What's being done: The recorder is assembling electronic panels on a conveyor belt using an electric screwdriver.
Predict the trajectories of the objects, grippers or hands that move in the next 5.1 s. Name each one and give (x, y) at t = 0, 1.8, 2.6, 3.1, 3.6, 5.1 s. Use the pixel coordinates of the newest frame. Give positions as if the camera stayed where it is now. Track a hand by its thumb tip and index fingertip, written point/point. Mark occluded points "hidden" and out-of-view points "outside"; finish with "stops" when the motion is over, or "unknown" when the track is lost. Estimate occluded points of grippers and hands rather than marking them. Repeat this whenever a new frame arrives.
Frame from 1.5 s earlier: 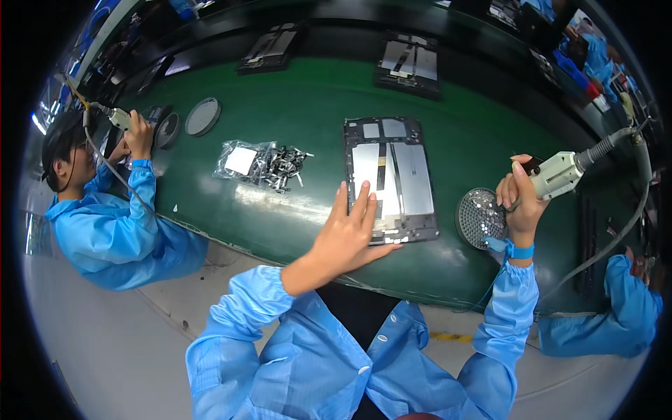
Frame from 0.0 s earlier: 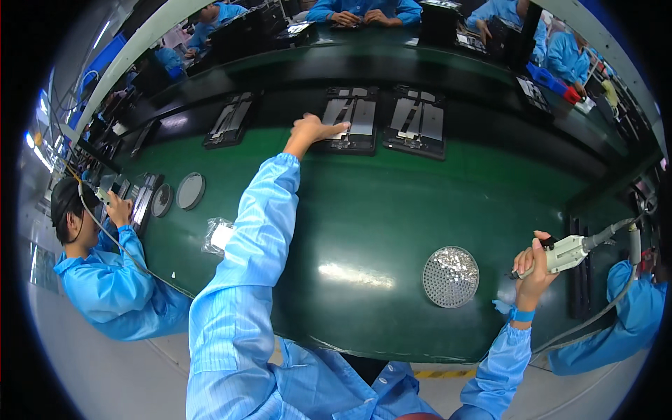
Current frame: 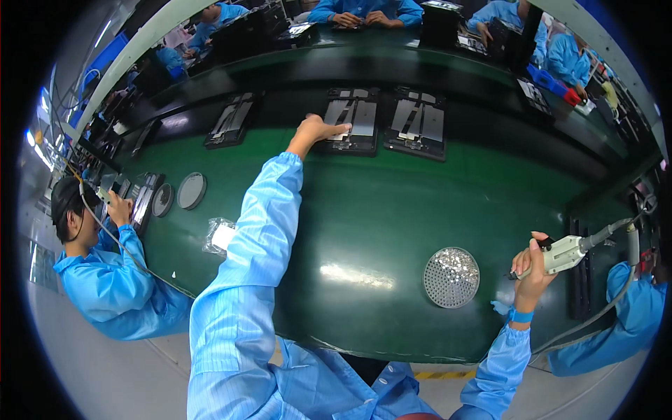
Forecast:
white electric screwdriver: (560, 255) (551, 247) (548, 248) (544, 249) (521, 259) (516, 259)
black and silver tablet panel: (351, 120) (292, 118) stops
black and silver tablet panel: (416, 123) (416, 123) (378, 287) (368, 288) (365, 289) (381, 299)
small metal part: hidden (281, 237) (353, 222) (354, 220) (349, 218) (352, 229)
left hand: (354, 128)/(320, 124) (285, 246)/(285, 234) (349, 223)/(349, 218) (344, 223)/(346, 217) (342, 222)/(346, 218) (345, 230)/(352, 225)
right hand: (537, 243)/(539, 234) (522, 239)/(518, 224) (518, 239)/(514, 225) (514, 244)/(505, 225) (491, 259)/(476, 243) (495, 251)/(469, 230)

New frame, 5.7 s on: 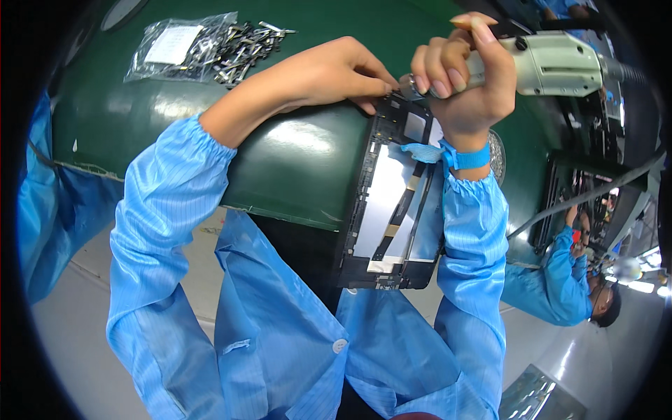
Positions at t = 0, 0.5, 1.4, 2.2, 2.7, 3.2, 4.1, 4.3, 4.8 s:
white electric screwdriver: (541, 65) (529, 71) (519, 63) (521, 42) (500, 55) (577, 133) (565, 175) (567, 180) (563, 184)
black and silver tablet panel: (399, 194) (403, 200) (404, 200) (398, 191) (395, 200) (380, 88) outside stops
left hand: (391, 89)/(390, 93) (391, 88)/(397, 93) (392, 87)/(394, 95) (394, 81)/(393, 91) (390, 300)/(388, 217) (385, 172)/(380, 94) (439, 95)/(457, 82) (435, 153)/(458, 147) (431, 140)/(444, 133)
right hand: (494, 38)/(451, 19) (495, 44)/(450, 23) (482, 32)/(434, 19) (465, 12)/(439, 37) (431, 34)/(430, 42) (552, 106)/(550, 95) (543, 153)/(537, 142) (542, 158)/(537, 148) (533, 164)/(525, 148)

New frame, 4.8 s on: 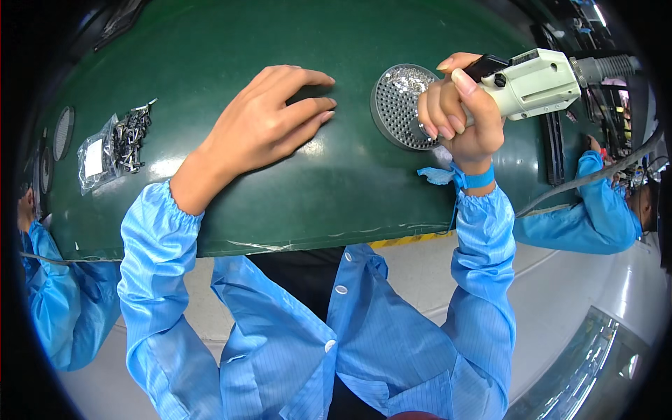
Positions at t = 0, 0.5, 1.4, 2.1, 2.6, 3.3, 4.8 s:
white electric screwdriver: (530, 85) (527, 87) (545, 97) (489, 32) outside outside (489, 33)
right hand: (465, 76)/(437, 61) (461, 76)/(437, 68) (504, 89)/(470, 52) (422, 24)/(402, 14) outside outside (425, 28)/(413, 18)

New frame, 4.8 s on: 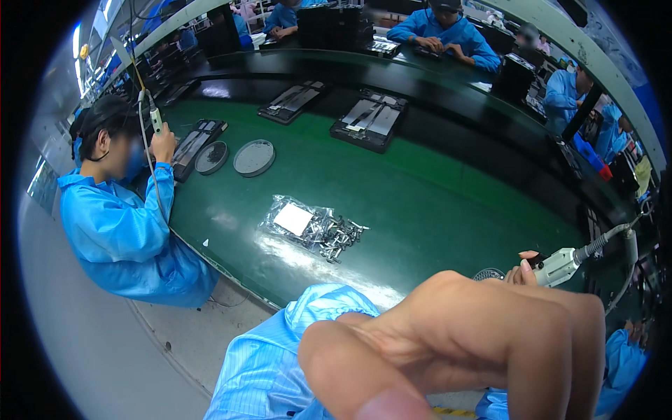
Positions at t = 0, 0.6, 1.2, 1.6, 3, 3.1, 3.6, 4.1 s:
left hand: (328, 414)/(391, 395) (294, 419)/(366, 417) (219, 371)/(305, 418) (175, 305)/(253, 392) unknown

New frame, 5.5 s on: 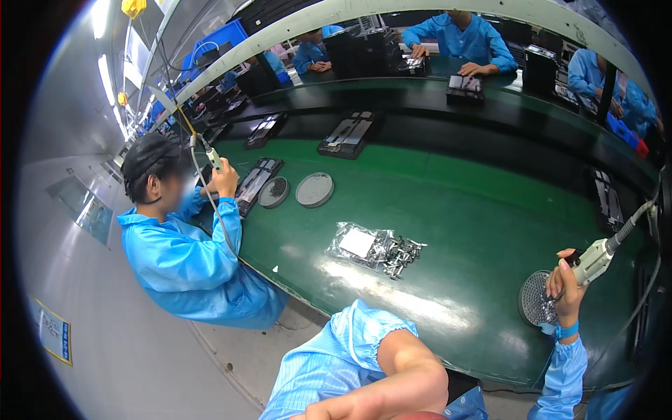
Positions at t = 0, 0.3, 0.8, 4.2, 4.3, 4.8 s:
left hand: (357, 365)/(356, 398) (318, 407)/(349, 418) (347, 381)/(357, 419) (347, 359)/(328, 320) (347, 359)/(328, 320) (284, 402)/(238, 366)

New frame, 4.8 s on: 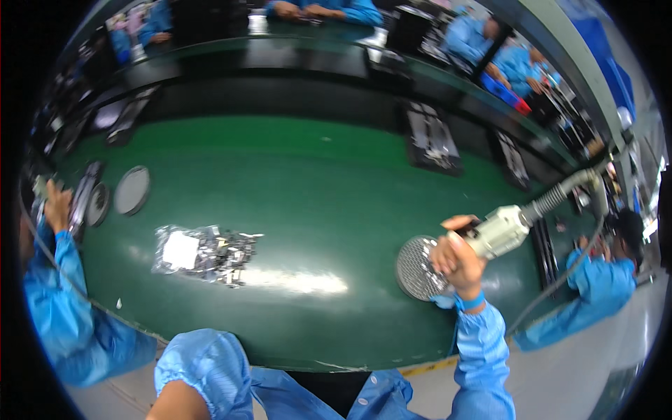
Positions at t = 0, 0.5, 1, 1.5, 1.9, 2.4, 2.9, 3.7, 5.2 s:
black and silver tablet panel: (432, 136) (432, 136) (426, 138) (418, 112) (327, 251) (351, 321) (351, 321) (351, 321) (345, 320)
small metal part: hidden hidden hidden hidden hidden hidden (265, 237) (247, 217) (315, 247)
right hand: (454, 236)/(450, 226) (456, 234)/(452, 222) (447, 238)/(447, 226) (454, 236)/(449, 228) (464, 222)/(457, 211) (467, 223)/(459, 212) (462, 230)/(457, 221) (463, 228)/(456, 217) (455, 227)/(449, 211)

